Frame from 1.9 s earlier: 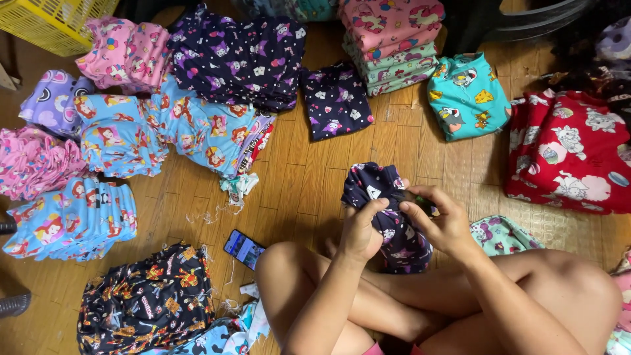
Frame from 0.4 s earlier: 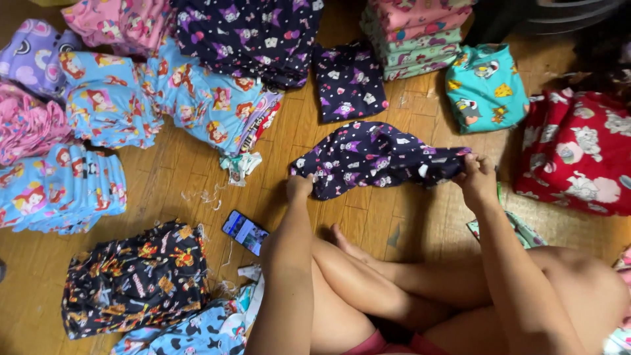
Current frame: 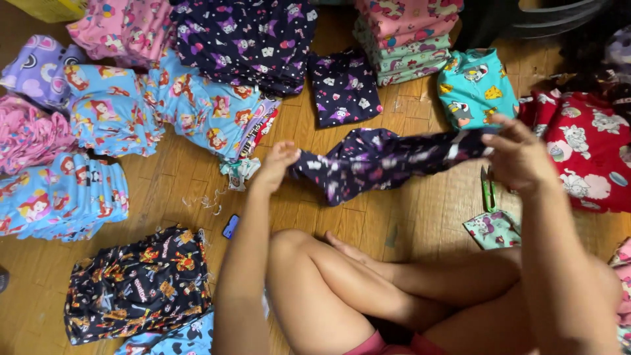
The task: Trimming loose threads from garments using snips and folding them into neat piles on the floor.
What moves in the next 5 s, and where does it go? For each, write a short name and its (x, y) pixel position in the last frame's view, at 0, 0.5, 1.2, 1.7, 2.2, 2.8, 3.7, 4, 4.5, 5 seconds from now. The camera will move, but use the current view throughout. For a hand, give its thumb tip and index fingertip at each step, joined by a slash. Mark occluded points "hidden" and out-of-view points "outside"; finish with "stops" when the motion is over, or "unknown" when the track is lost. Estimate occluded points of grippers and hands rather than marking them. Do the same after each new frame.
navy cartoon-print shirt: (380, 163) (428, 119) (385, 177) (388, 187) (350, 186) (348, 193) (355, 189) (344, 185) (347, 184) (355, 188)
green thread snips: (488, 189) (488, 189) (488, 189) (488, 189) (488, 189) (488, 189) (488, 189) (488, 189) (488, 189) (487, 174)
left hand: (297, 156)/(296, 147) (235, 99)/(228, 82) (280, 245)/(285, 230) (336, 195)/(332, 186) (314, 176)/(311, 175) (359, 182)/(361, 173) (366, 158)/(365, 156) (388, 171)/(383, 160) (382, 170)/(386, 166) (375, 169)/(374, 164)

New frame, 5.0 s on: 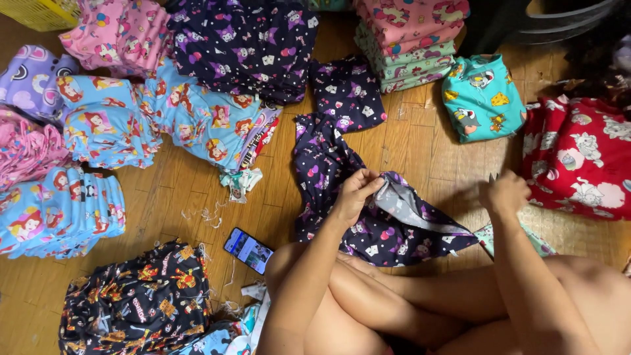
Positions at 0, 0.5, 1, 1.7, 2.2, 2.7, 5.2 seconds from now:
navy cartoon-print shirt: (360, 202) (365, 201) (359, 197) (358, 195) (355, 196) (358, 196) (372, 261)
green thread snips: (494, 181) (440, 175) (408, 193) (408, 196) (423, 184) (418, 198) hidden
left hand: (381, 181)/(379, 176) (387, 182)/(375, 165) (392, 187)/(382, 169) (390, 185)/(385, 177) (392, 188)/(386, 176) (392, 188)/(399, 192) (186, 166)/(162, 111)
right hand: (481, 183)/(498, 181) (434, 186)/(441, 168) (398, 201)/(400, 196) (398, 201)/(397, 196) (409, 194)/(411, 175) (400, 200)/(402, 184) unknown

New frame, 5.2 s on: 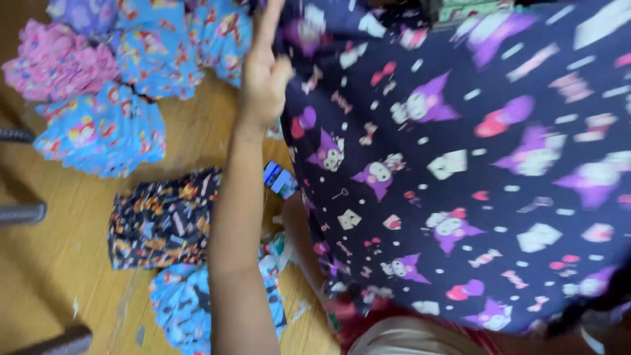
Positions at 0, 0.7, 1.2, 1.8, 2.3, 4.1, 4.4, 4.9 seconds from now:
navy cartoon-print shirt: (454, 168) (435, 148) (431, 134) (427, 139) (412, 134) (424, 112) (424, 112) (444, 143)
green thread snips: hidden (523, 73) (554, 97) (564, 173) stops
navy cartoon-print shorts: hidden hidden hidden hidden hidden (493, 177) (472, 143) (481, 118)
left hand: (285, 66)/outside (335, 104)/(334, 70) (356, 115)/(348, 97) (362, 208)/(353, 207) (366, 188)/(359, 191) (382, 190)/(388, 178) (380, 163)/(373, 139) (368, 211)/(380, 199)

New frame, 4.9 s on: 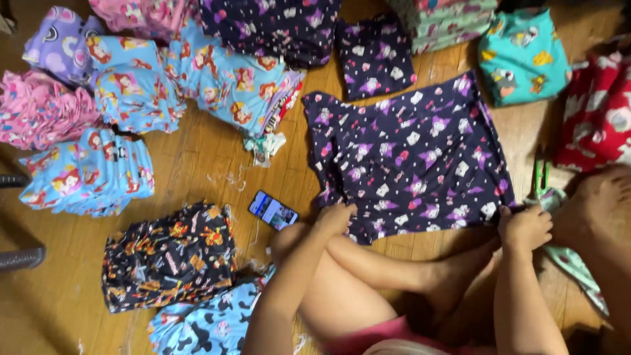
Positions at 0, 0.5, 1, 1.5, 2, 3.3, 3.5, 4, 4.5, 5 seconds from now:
navy cartoon-print shirt: (404, 163) (408, 150) (406, 143) (391, 146) (398, 158) (379, 175) (378, 174) (363, 160) (362, 154) (363, 36)
left hand: (343, 231)/(353, 217) (317, 176)/(317, 170) (355, 177)/(352, 164) (311, 115)/(302, 118) (311, 194)/(319, 191) (338, 167)/(338, 169) (345, 171)/(352, 179) (330, 137)/(336, 142) (355, 153)/(347, 155) (350, 57)/(326, 48)
right hand: (504, 208)/(531, 213) (515, 160)/(511, 160) (451, 163)/(465, 146) (443, 102)/(434, 87) (479, 147)/(475, 137) (385, 185)/(394, 174) (413, 175)/(423, 163) (390, 209)/(372, 205) (373, 157)/(382, 163) (386, 44)/(397, 44)

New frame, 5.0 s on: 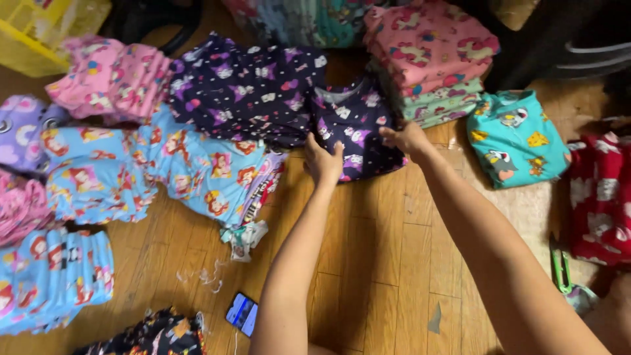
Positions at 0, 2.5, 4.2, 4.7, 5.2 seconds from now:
left hand: (343, 143)/(317, 133) (357, 248)/(349, 235) (444, 181)/(430, 164) (415, 230)/(405, 211) (332, 293)/(314, 275)
right hand: (379, 131)/(390, 128) outside unknown

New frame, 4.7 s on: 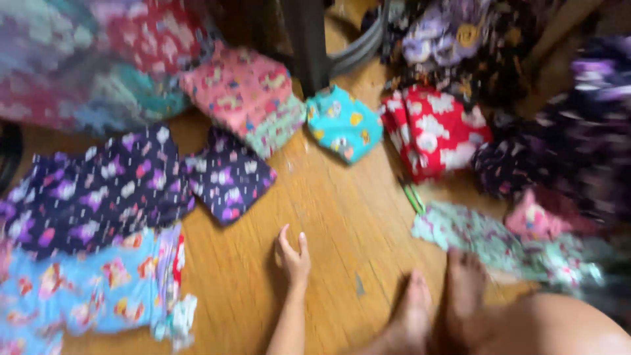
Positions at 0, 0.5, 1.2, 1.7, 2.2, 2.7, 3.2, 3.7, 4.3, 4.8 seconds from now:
green thread snips: (411, 195) (411, 195) (534, 218) (497, 226) (447, 236) (375, 251) (403, 247) (383, 230) (377, 259) (393, 232)
heap of navy printed garments: (562, 148) (536, 269) stops
navy cartoon-print garment: hidden hidden hidden hidden hidden outside (366, 307) (359, 298) (364, 322) (350, 302)
left hand: (302, 237)/(288, 226) (265, 330)/(243, 325) (266, 326)/(245, 321) (275, 325)/(253, 320) (275, 325)/(274, 312) (380, 354)/(375, 336) (343, 309)/(344, 299) (310, 311)/(323, 294) (332, 305)/(345, 298) (322, 296)/(320, 273)
right hand: (488, 269)/(495, 261) (437, 206)/(444, 202) (519, 216)/(546, 216) unknown

